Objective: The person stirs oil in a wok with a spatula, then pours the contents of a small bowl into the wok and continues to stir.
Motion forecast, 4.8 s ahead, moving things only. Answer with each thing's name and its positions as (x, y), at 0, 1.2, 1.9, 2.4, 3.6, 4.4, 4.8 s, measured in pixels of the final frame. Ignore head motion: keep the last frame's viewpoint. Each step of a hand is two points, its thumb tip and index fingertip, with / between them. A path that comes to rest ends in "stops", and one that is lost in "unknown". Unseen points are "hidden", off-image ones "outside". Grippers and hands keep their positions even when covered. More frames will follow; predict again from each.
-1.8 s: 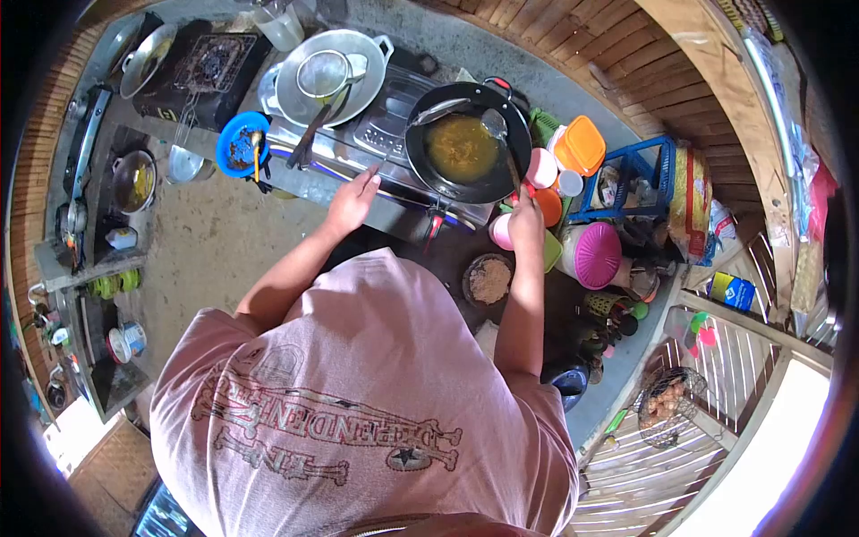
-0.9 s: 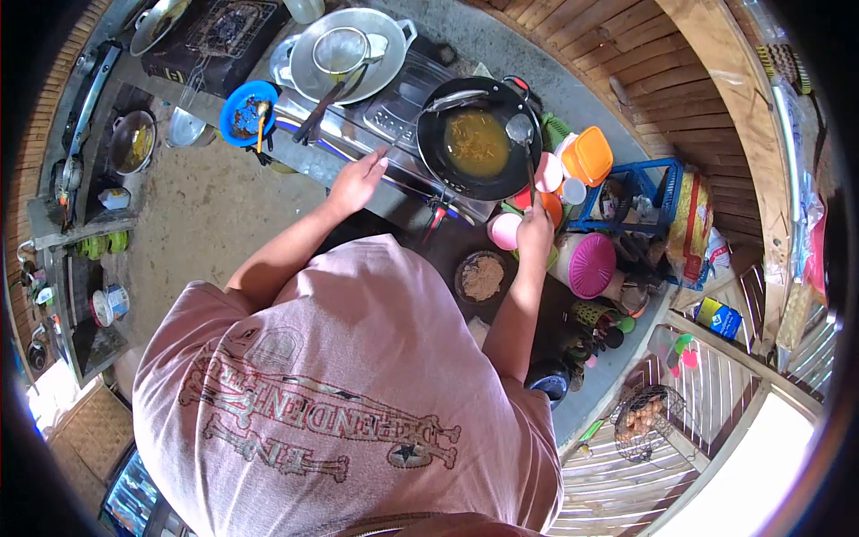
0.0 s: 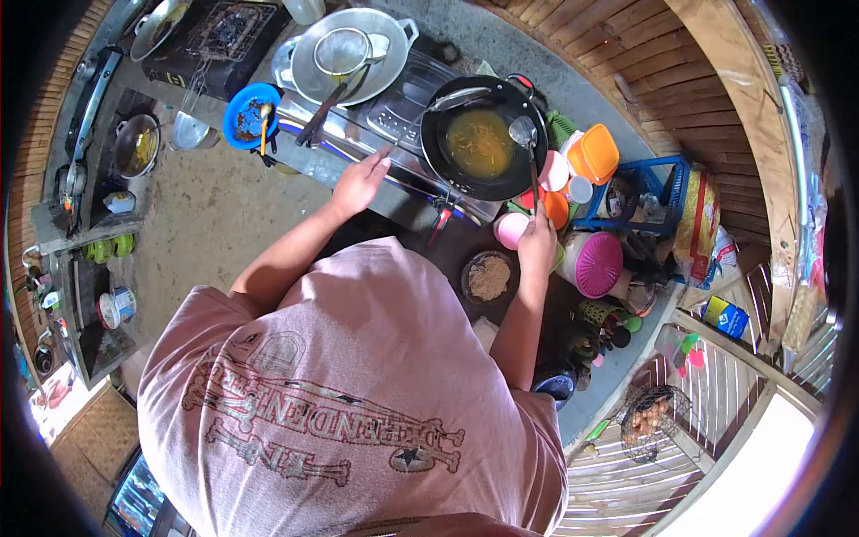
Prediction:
metal ladle with wooden handle: (532, 158) (527, 164) (514, 149) (526, 169) (525, 170) (521, 164) (509, 172)
right hand: (532, 217)/(542, 198) (526, 220)/(535, 202) (517, 226)/(527, 202) (525, 222)/(535, 202) (522, 219)/(533, 202) (521, 224)/(530, 202) (514, 213)/(521, 201)

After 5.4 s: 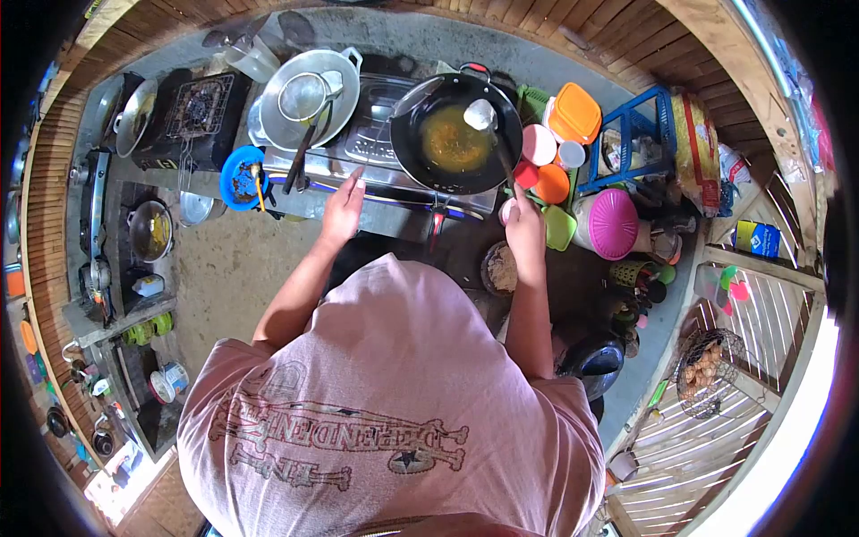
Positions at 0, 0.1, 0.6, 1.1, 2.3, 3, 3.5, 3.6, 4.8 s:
metal ladle with wooden handle: (495, 142) (502, 145) (477, 149) (505, 139) (497, 147) (508, 144) (510, 140) (514, 140) (510, 151)

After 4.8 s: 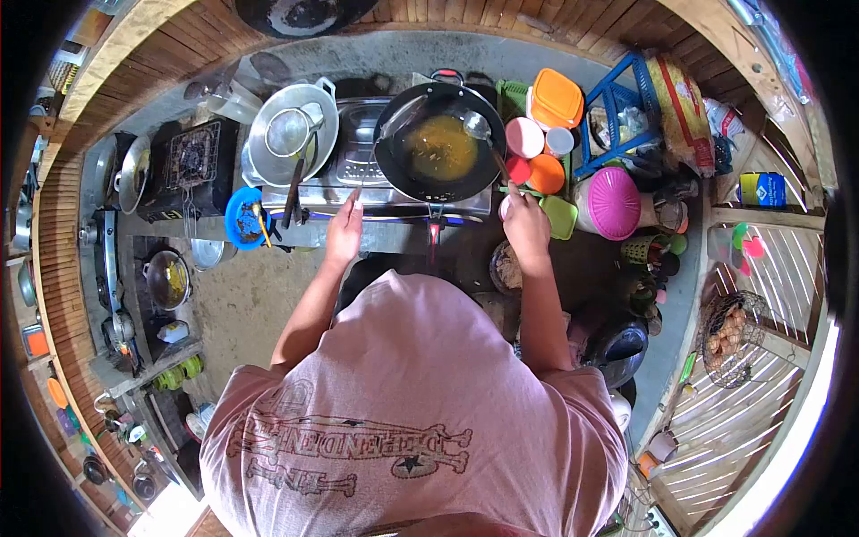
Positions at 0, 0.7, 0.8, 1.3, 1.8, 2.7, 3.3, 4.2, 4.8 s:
metal ladle with wooden handle: (493, 150) (470, 147) (479, 143) (471, 157) (482, 145) (481, 158) (469, 146) (472, 165) (500, 152)
long-handled metal spatula: (378, 140) (374, 139) (373, 139) (372, 140) (371, 140) (371, 140) (373, 142) (400, 158) (384, 143)
left hand: (358, 199)/(355, 187) (355, 200)/(353, 187) (356, 201)/(354, 190) (352, 203)/(350, 190) (352, 201)/(350, 188) (351, 202)/(350, 190) (353, 202)/(351, 189) (375, 208)/(373, 197) (361, 199)/(360, 188)
right hand: (512, 200)/(513, 182) (503, 206)/(501, 182) (508, 202)/(506, 179) (497, 188)/(497, 177) (505, 197)/(505, 178) (507, 197)/(501, 179) (491, 183)/(489, 168) (501, 204)/(499, 188) (514, 200)/(518, 180)

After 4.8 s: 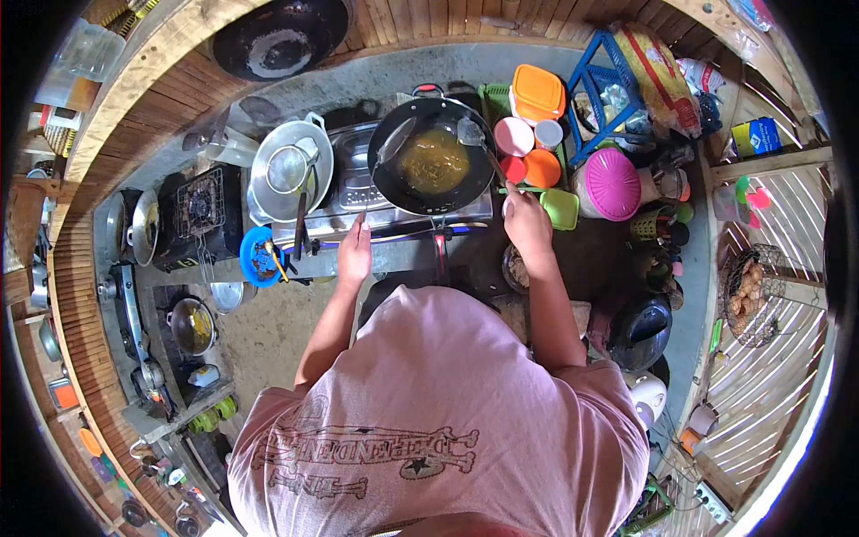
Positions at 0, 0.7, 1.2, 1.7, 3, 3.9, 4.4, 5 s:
metal ladle with wooden handle: (489, 154) (479, 158) (459, 164) (472, 156) (480, 148) (460, 163) (481, 155) (483, 151)
right hand: (510, 198)/(510, 179) (508, 204)/(507, 187) (491, 204)/(487, 187) (496, 193)/(494, 176) (501, 184)/(500, 167) (494, 198)/(490, 182) (505, 194)/(503, 179) (506, 189)/(504, 173)

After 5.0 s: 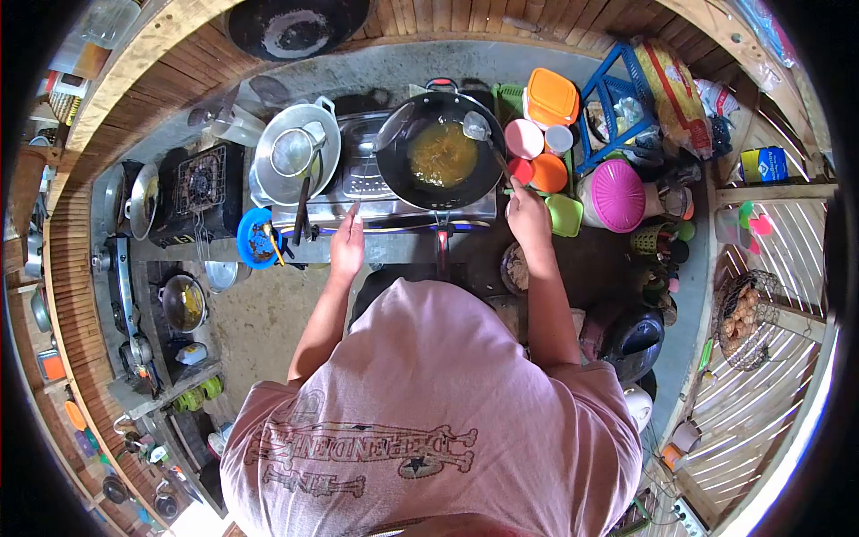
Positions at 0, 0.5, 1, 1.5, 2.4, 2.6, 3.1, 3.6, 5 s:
metal ladle with wooden handle: (494, 150) (482, 150) (467, 159) (492, 150) (472, 158) (482, 152) (476, 160) (481, 170) (481, 177)
left hand: (356, 214)/(355, 202) (357, 214)/(354, 202) (357, 215)/(355, 202) (358, 215)/(354, 200) (356, 214)/(352, 200) (354, 216)/(353, 205) (352, 214)/(350, 199) (351, 202)/(355, 189) (356, 188)/(361, 176)
right hand: (513, 191)/(513, 175) (505, 195)/(503, 177) (500, 200)/(495, 184) (513, 192)/(513, 176) (500, 201)/(497, 184) (505, 203)/(504, 184) (496, 203)/(497, 185) (496, 217)/(500, 199) (490, 226)/(497, 209)

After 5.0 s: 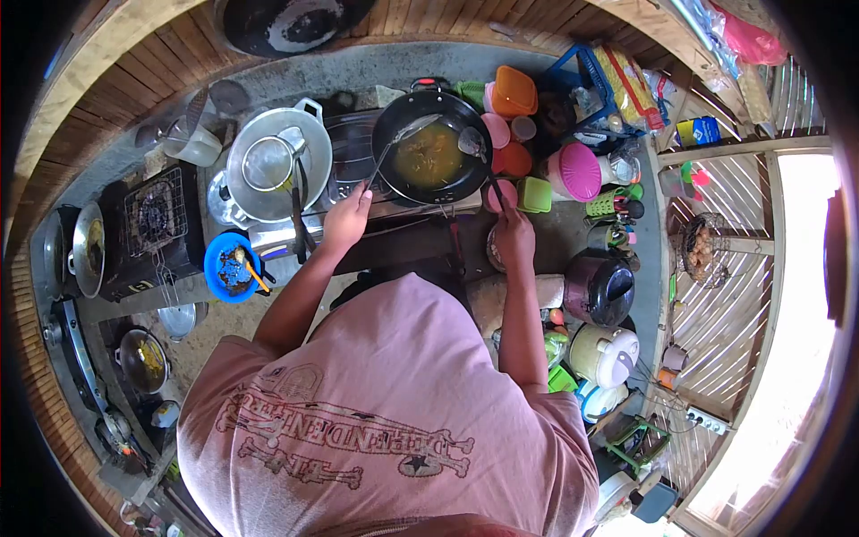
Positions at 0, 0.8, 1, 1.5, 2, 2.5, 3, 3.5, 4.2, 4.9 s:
metal ladle with wooden handle: (487, 168) (484, 167) (491, 161) (480, 157) (476, 161) (495, 159) (485, 156) (478, 163) (486, 149) (459, 175)
long-handled metal spatula: (391, 145) (388, 132) (393, 126) (392, 141) (380, 134) (402, 156) (385, 136) (383, 131) (388, 132) (378, 125)
left hand: (368, 190)/(364, 179) (366, 182)/(363, 168) (371, 172)/(366, 160) (370, 185)/(367, 176) (360, 180)/(356, 169) (381, 197)/(377, 182) (362, 191)/(359, 177) (359, 182)/(356, 169) (364, 182)/(361, 168) (353, 179)/(348, 165)
right hand: (502, 211)/(504, 195) (502, 212)/(503, 195) (506, 204)/(506, 189) (495, 198)/(495, 183) (496, 210)/(497, 193) (512, 212)/(512, 191) (498, 197)/(500, 182) (500, 217)/(501, 200) (499, 191)/(500, 172) (489, 219)/(483, 202)

